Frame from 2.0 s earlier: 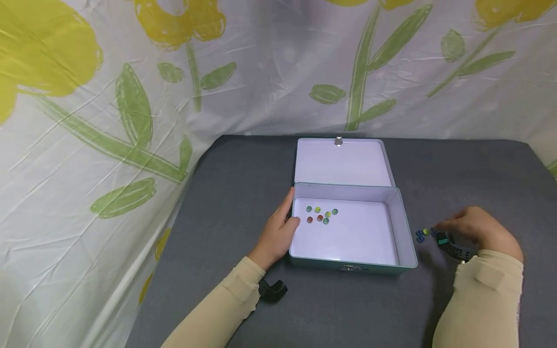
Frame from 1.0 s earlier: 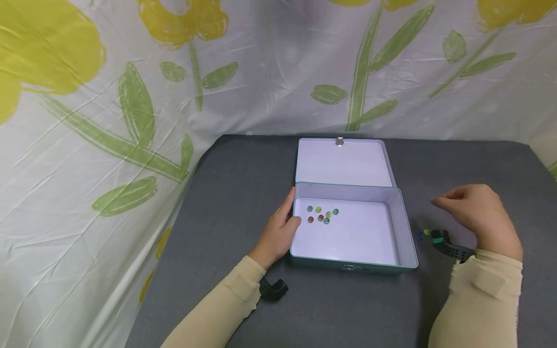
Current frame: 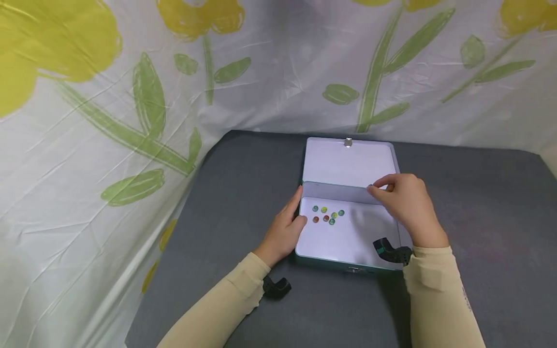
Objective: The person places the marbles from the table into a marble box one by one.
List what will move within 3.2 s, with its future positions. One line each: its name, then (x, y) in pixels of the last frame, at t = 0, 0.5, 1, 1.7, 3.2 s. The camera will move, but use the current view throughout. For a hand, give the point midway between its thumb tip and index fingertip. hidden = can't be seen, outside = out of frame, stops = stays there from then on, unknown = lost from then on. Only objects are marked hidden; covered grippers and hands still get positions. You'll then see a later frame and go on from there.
blue glass marble: (368, 188) (343, 192) (335, 207) (331, 213) (326, 217)
right hand: (366, 189) (338, 194) (331, 208) (327, 214) (348, 194)

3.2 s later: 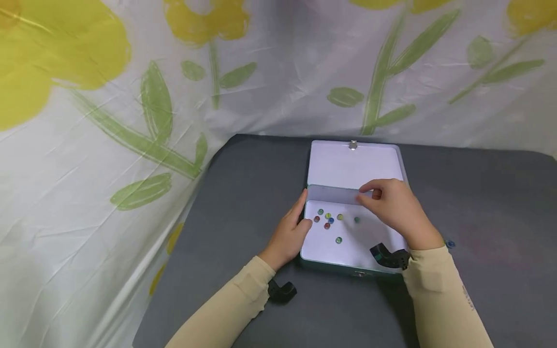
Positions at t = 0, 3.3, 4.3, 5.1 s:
blue glass marble: (451, 245) (459, 227) (419, 205) (368, 205)
right hand: (353, 196) (461, 225) (416, 205) (363, 205)

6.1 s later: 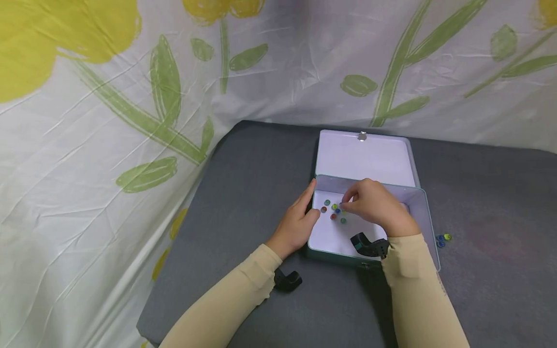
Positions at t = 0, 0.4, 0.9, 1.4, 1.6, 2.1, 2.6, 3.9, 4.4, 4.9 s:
blue glass marble: (342, 205) (342, 210) (341, 211) (342, 218) stops
right hand: (337, 207) (337, 212) (336, 213) (336, 210) (337, 209) (338, 204) (350, 198) (410, 198) (431, 204) (436, 221)

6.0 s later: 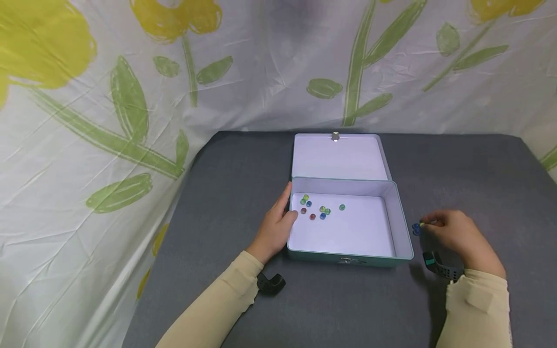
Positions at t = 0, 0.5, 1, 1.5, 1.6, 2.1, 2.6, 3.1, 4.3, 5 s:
yellow-green glass marble: (422, 224) (423, 218) (418, 203) (402, 194) (396, 192) (372, 186) (350, 189) (331, 198) (321, 207) (321, 208)
right hand: (419, 224) (419, 218) (411, 205) (396, 195) (391, 194) (368, 190) (345, 193) (326, 200) (317, 210) (319, 209)

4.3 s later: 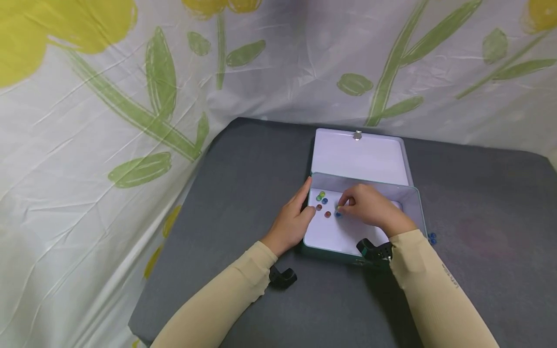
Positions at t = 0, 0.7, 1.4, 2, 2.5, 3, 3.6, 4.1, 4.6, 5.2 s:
right hand: (334, 209) (336, 208) (339, 203) (358, 195) (379, 198) (409, 201) (430, 212) (431, 230) (428, 234) (429, 235)

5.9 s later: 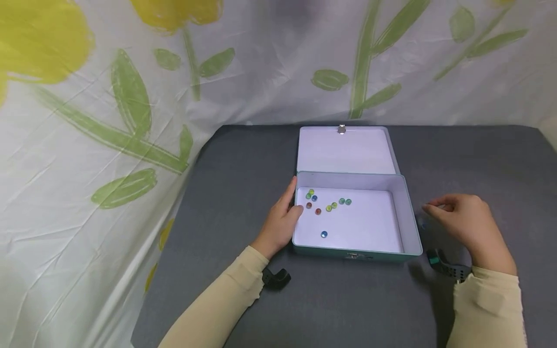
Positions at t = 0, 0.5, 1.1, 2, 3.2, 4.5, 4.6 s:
blue glass marble: (424, 207) (415, 193) (385, 183) (344, 175) (311, 192) (313, 197) (313, 197)
right hand: (421, 207) (411, 193) (379, 184) (338, 176) (307, 191) stops

